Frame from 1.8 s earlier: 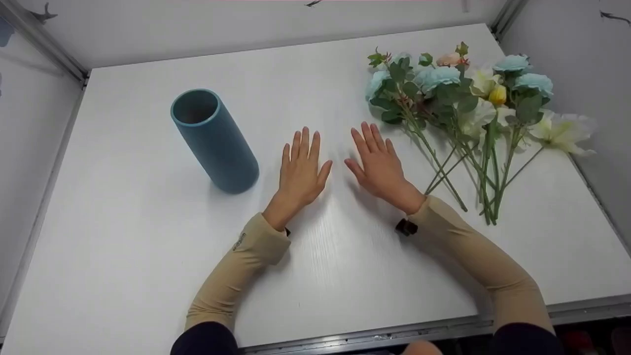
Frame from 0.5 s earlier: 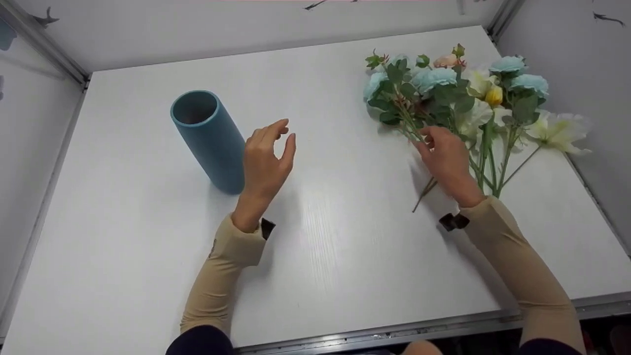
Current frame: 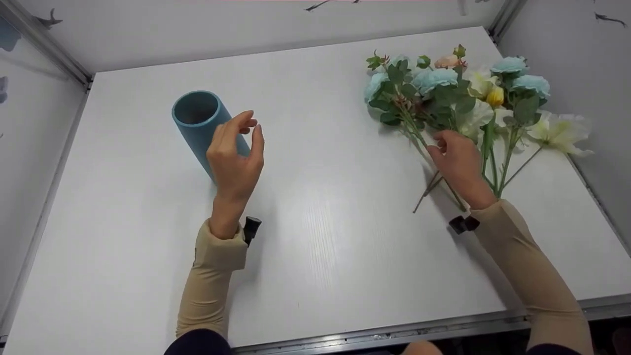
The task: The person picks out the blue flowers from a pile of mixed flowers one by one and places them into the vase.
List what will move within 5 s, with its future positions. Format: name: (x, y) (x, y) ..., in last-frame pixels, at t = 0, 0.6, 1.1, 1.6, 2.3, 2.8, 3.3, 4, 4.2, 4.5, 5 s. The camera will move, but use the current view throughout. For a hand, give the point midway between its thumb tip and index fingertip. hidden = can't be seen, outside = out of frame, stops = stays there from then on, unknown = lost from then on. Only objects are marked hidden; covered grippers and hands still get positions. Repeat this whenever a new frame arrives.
teal cylindrical vase: (205, 141) (205, 141) (205, 141) (205, 141) (221, 143) (226, 143) (235, 143) (242, 144) stops
blue flower stem with leaves: (404, 113) (404, 113) (404, 113) (404, 113) (403, 113) (403, 111) (398, 100) (403, 76) (403, 73) (403, 73) (411, 68)
left hand: (261, 123) (182, 115) (192, 120) (203, 121) (208, 121) (213, 120) (222, 121) (230, 121) stops
right hand: (434, 145) (437, 150) (433, 149) (432, 150) (429, 152) (427, 148) (425, 143) (416, 132) (414, 130) (412, 129) (409, 126)

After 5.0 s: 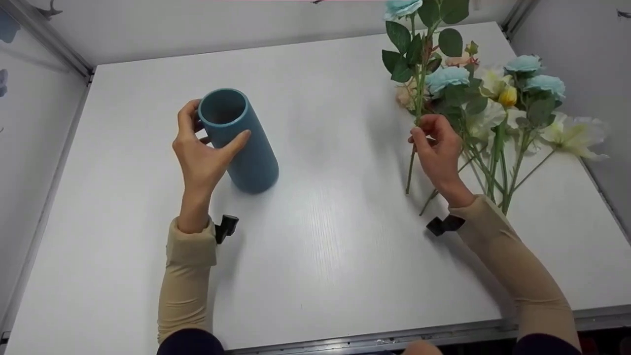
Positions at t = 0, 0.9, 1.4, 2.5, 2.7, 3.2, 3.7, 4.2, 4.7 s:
teal cylindrical vase: (245, 147) (258, 147) (259, 146) (269, 147) (268, 146) (272, 146) (268, 142) stops
blue flower stem with leaves: (423, 67) (419, 68) (403, 72) (405, 67) (404, 65) (403, 65) (404, 62) (403, 57) (403, 57)
left hand: (232, 119) (248, 120) (251, 120) (260, 118) (260, 119) (266, 118) (250, 115) (328, 137) (357, 145)
right hand: (418, 127) (410, 124) (406, 122) (399, 120) (397, 120) (396, 117) (396, 117) (392, 114) (387, 117)

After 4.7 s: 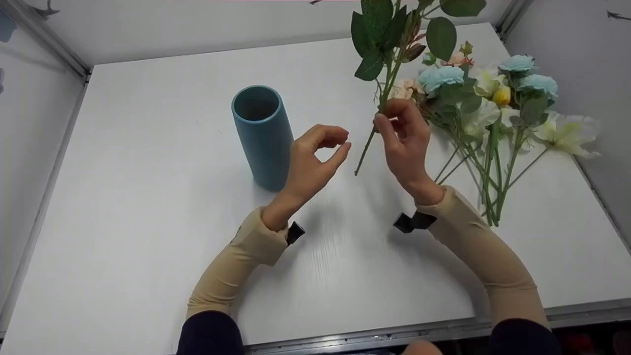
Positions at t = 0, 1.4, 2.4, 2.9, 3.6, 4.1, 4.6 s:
blue flower stem with leaves: (397, 55) (380, 63) (373, 65) (368, 66) (353, 49) (346, 40) (332, 24)
left hand: (353, 142) (361, 145) (358, 146) (354, 146) (345, 136) (341, 129) (332, 123)
right hand: (383, 114) (368, 122) (363, 125) (363, 125) (375, 127) (379, 128) (385, 131)

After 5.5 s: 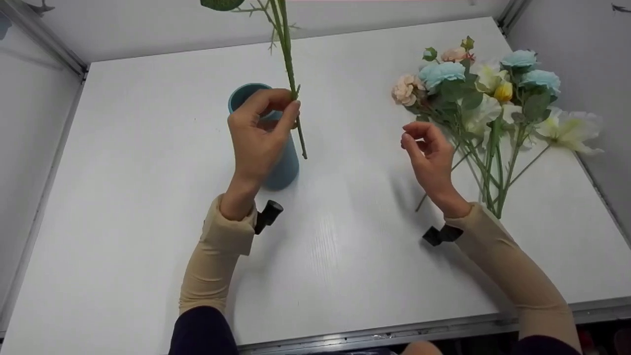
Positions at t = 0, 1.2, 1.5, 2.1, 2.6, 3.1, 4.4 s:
blue flower stem with leaves: (279, 12) (235, 8) (220, 6) (200, 6) (202, 8) (213, 11) (204, 16)
left hand: (303, 104) (263, 69) (249, 59) (231, 55) (240, 73) (248, 88) (245, 92)
right hand: (408, 135) (446, 144) (449, 146) (452, 146) (453, 146) (470, 149) (469, 145)

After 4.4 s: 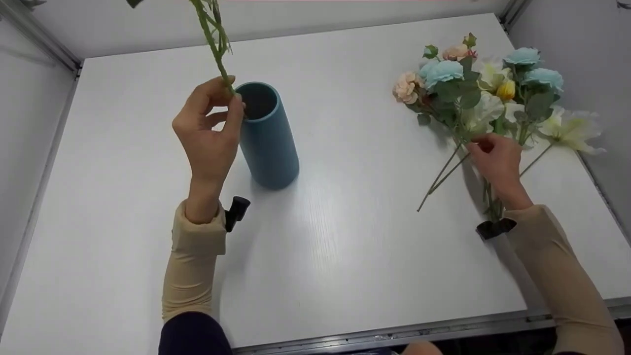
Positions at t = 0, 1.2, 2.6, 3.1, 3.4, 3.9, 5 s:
blue flower stem with leaves: (202, 12) (200, 16) (235, 69) (224, 70) stops
left hand: (244, 92) (244, 88) (258, 105) (259, 103) (257, 105) stops

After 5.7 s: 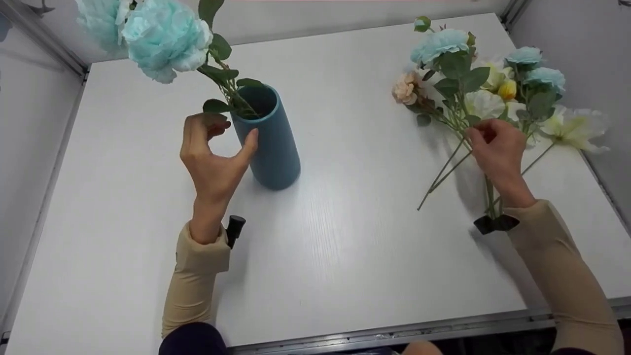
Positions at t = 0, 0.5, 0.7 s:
left hand: (245, 125) (259, 135) (267, 137)

